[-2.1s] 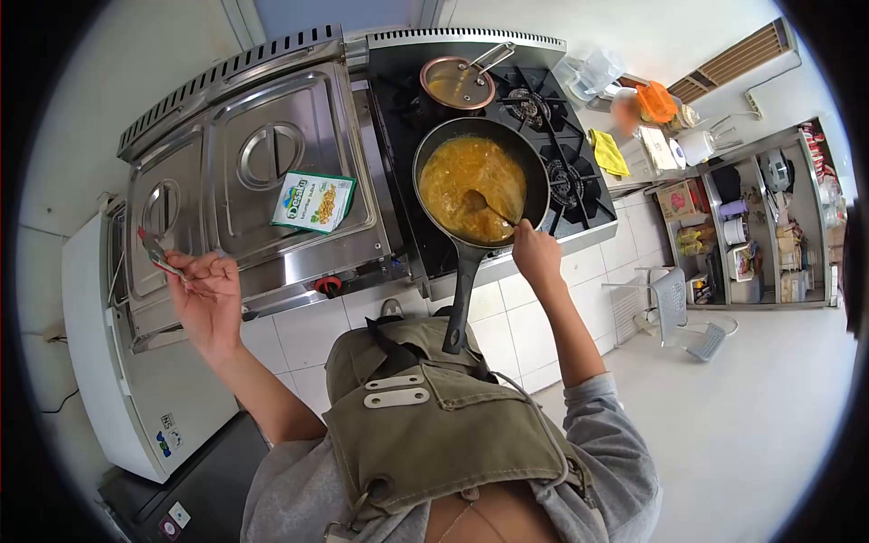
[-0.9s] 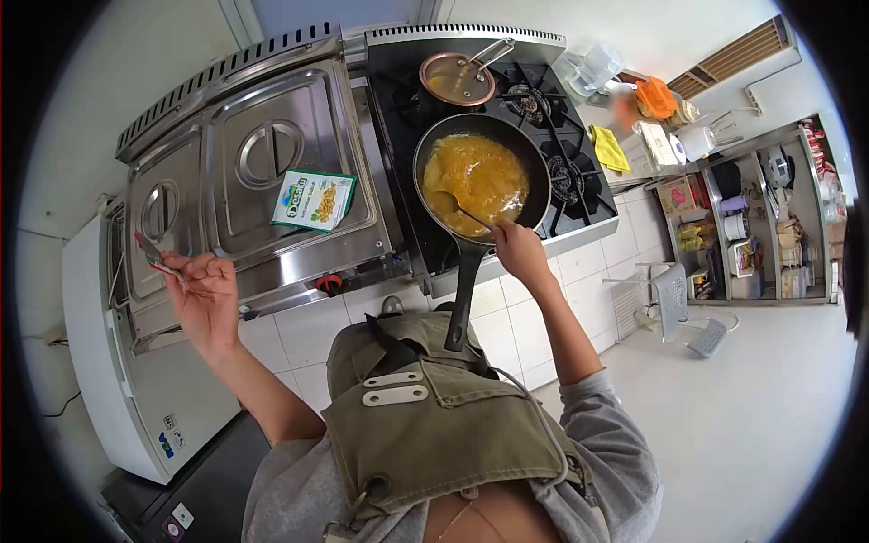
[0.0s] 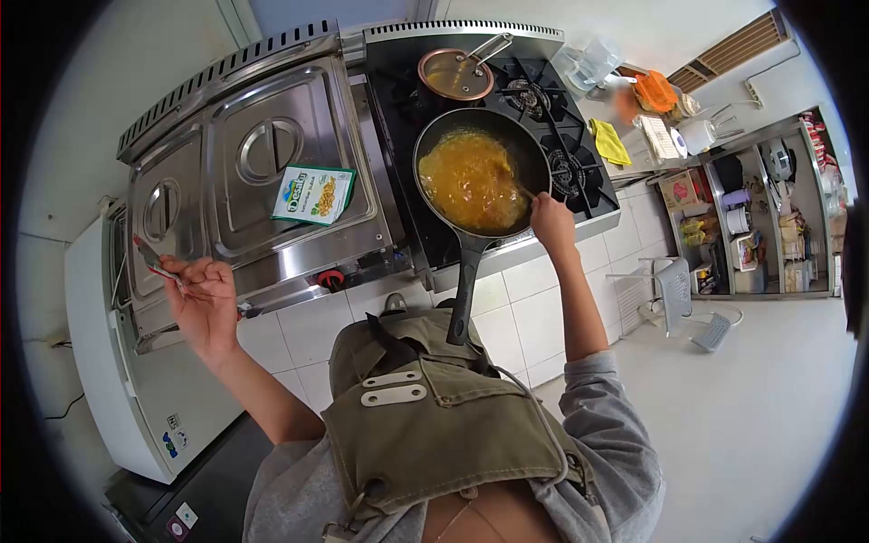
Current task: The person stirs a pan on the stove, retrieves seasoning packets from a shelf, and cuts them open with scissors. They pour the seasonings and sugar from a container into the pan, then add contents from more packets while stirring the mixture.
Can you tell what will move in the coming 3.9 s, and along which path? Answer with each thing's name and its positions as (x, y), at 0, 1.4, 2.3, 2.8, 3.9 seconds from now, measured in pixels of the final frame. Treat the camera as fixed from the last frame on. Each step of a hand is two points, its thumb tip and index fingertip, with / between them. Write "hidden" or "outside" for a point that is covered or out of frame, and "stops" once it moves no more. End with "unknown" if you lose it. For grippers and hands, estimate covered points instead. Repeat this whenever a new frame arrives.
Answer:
long metal spoon: (520, 189) (525, 185) (463, 213) (515, 190) (544, 184)
right hand: (536, 199)/(540, 206) (541, 200)/(545, 206) (495, 234)/(501, 241) (540, 203)/(541, 208) (568, 187)/(570, 194)

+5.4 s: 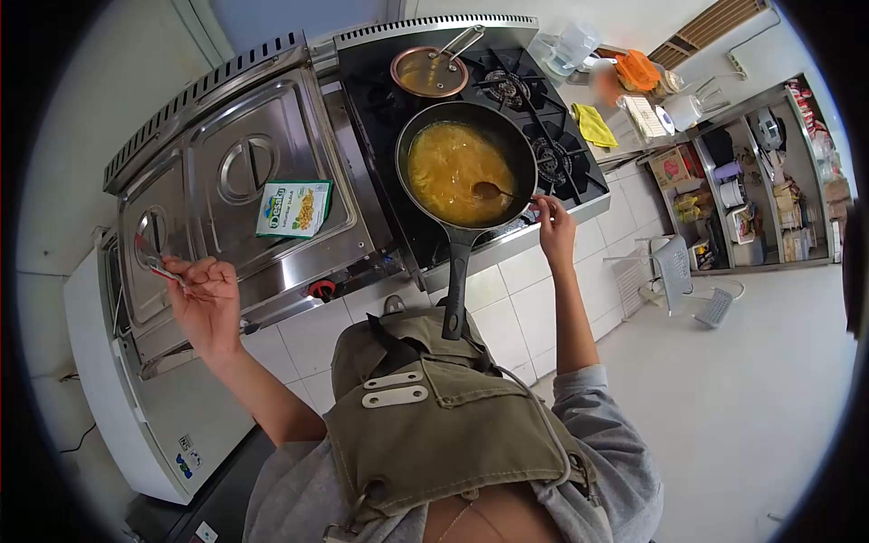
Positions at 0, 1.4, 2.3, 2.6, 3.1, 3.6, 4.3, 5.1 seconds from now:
long metal spoon: (508, 195) (594, 208) (731, 520) (629, 377) (349, 182) (329, 171) stops
red seasoning packet: (156, 265) (164, 260) (163, 263) (184, 237) (248, 225) (265, 222) (277, 214) (215, 271)
green and white seasoning pouch: (295, 209) (295, 209) (295, 209) (295, 209) (295, 209) (295, 209) (295, 209) (276, 224)
left hand: (166, 279)/(165, 255) (175, 276)/(172, 254) (164, 268)/(163, 249) (184, 254)/(188, 231) (234, 228)/(233, 218) (246, 221)/(252, 209) (265, 207)/(260, 194) (197, 283)/(196, 269)
right hand: (541, 200)/(534, 198) (700, 233)/(680, 230) unknown

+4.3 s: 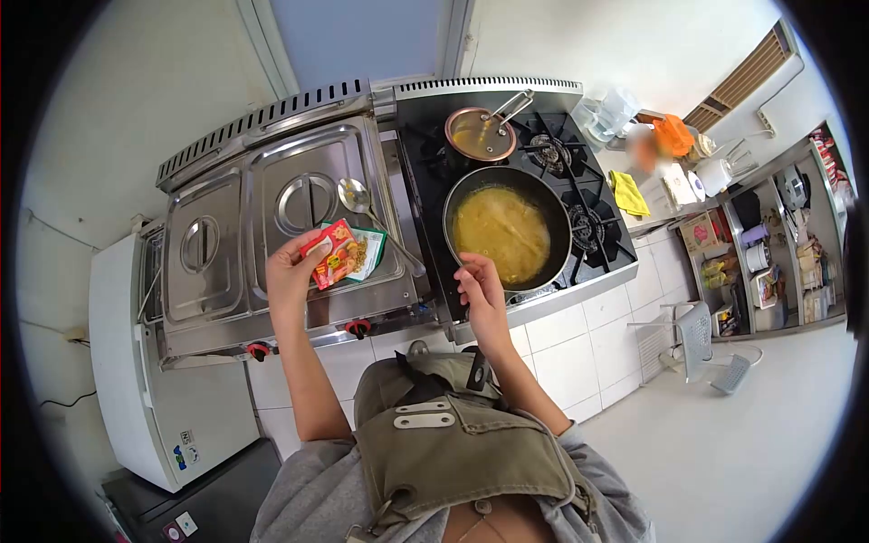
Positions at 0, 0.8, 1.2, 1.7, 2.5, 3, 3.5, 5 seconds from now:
red seasoning packet: (333, 254) (265, 293) (298, 266) (527, 205) (522, 216) (522, 221) (519, 222) (371, 449)
green and white seasoning pouch: (364, 252) (329, 264) (405, 218) (560, 191) (548, 194) (545, 197) (542, 201) hidden
left hand: (323, 246)/(319, 232) (247, 300)/(247, 287) (280, 272)/(284, 254) (535, 175)/(535, 187) (537, 199)/(533, 202) (533, 202)/(526, 206) (534, 206)/(527, 215) (357, 467)/(366, 442)
right hand: (461, 274)/(458, 257) (352, 265)/(366, 241) (410, 197)/(419, 203) (573, 190)/(575, 185) (546, 196)/(555, 192) (543, 196)/(552, 196) (540, 201)/(550, 200) (483, 298)/(489, 294)

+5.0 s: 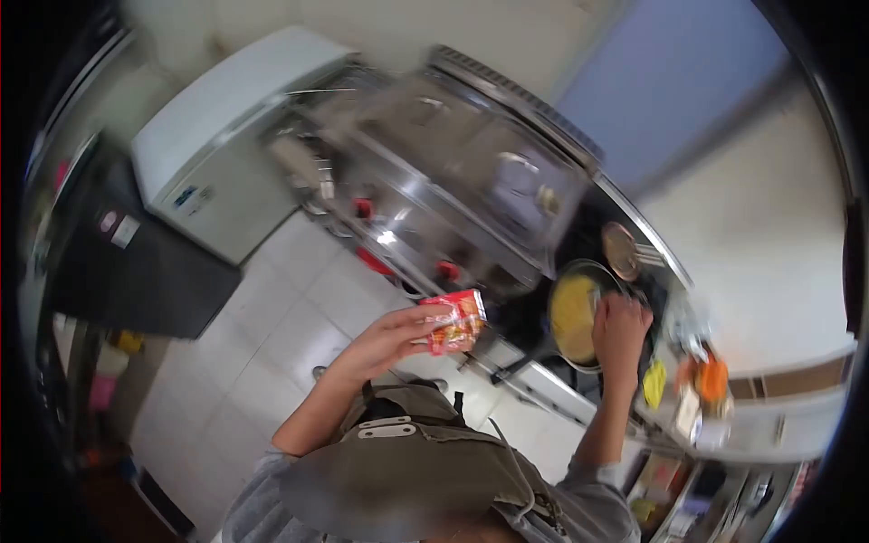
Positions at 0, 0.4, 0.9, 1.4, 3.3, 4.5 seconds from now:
red seasoning packet: (455, 322) (134, 323) (107, 427) (96, 437) hidden hidden
left hand: (431, 323)/(451, 316) (134, 333)/(133, 323) (109, 430)/(106, 429) (97, 440)/(97, 444) outside unknown
right hand: (601, 304)/(603, 306) (146, 328)/(148, 324) unknown

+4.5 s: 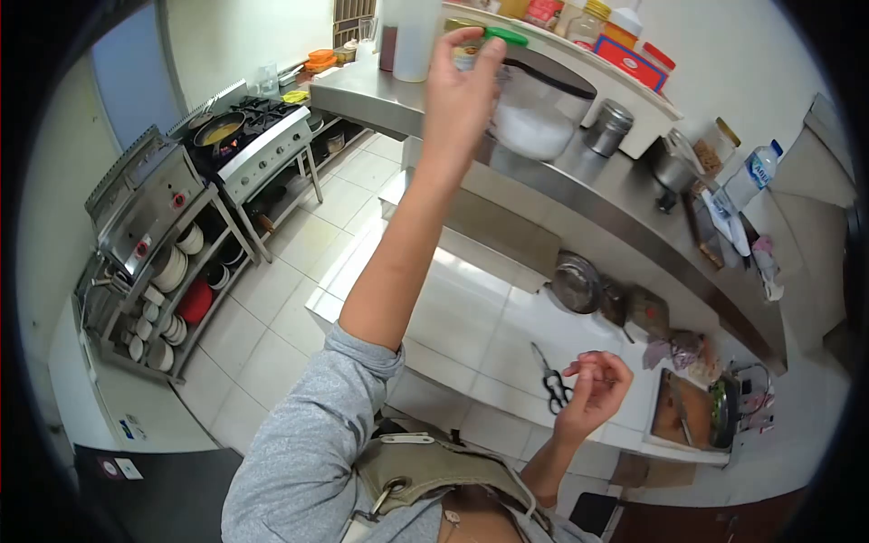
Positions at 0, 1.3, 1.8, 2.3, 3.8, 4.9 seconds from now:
clear sugar container with black lid: (538, 114) (193, 171) (245, 132) (219, 196) (228, 210) (192, 145)
left hand: (504, 51)/(486, 42) (172, 160)/(167, 160) (217, 112)/(229, 110) (193, 194)/(201, 189) (193, 191)/(194, 186) (171, 135)/(169, 136)
right hand: (583, 367)/(601, 354) (192, 152)/(197, 153) (226, 108)/(233, 83) (741, 281)/(747, 262) (249, 203)/(254, 210) (194, 123)/(197, 118)

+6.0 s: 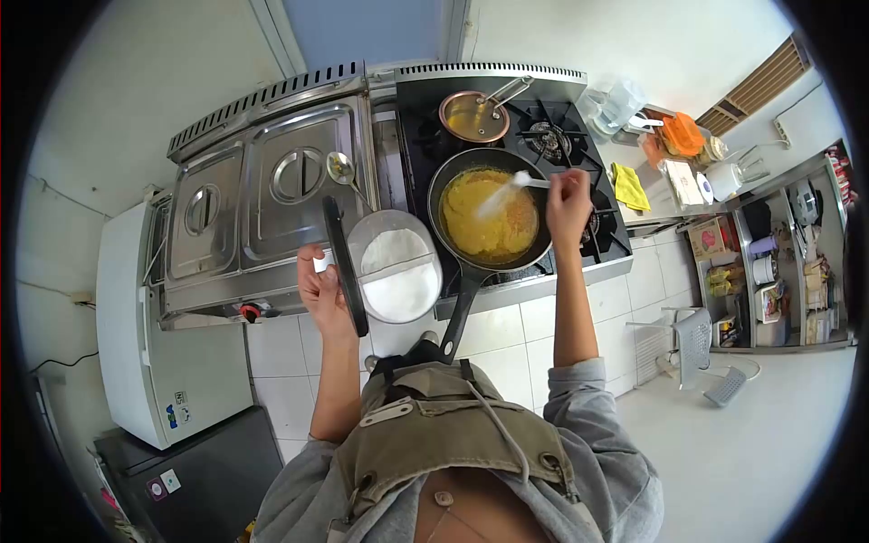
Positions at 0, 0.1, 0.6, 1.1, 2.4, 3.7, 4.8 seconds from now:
clear sugar container with black lid: (390, 267) (388, 266) (424, 265) (463, 295) (443, 272) (419, 281) outside
small white plastic scoop: (532, 182) (525, 182) (541, 206) hidden (545, 249) (546, 256) hidden
left hand: (329, 262)/(318, 256) (327, 261)/(316, 254) (372, 255)/(361, 244) (437, 264)/(429, 245) (397, 245)/(386, 236) (371, 261)/(362, 247) outside
right hand: (553, 176)/(562, 178) (540, 178)/(549, 179) (575, 200)/(585, 204) (472, 283)/(475, 272) (582, 254)/(593, 254) (574, 255)/(585, 262) outside

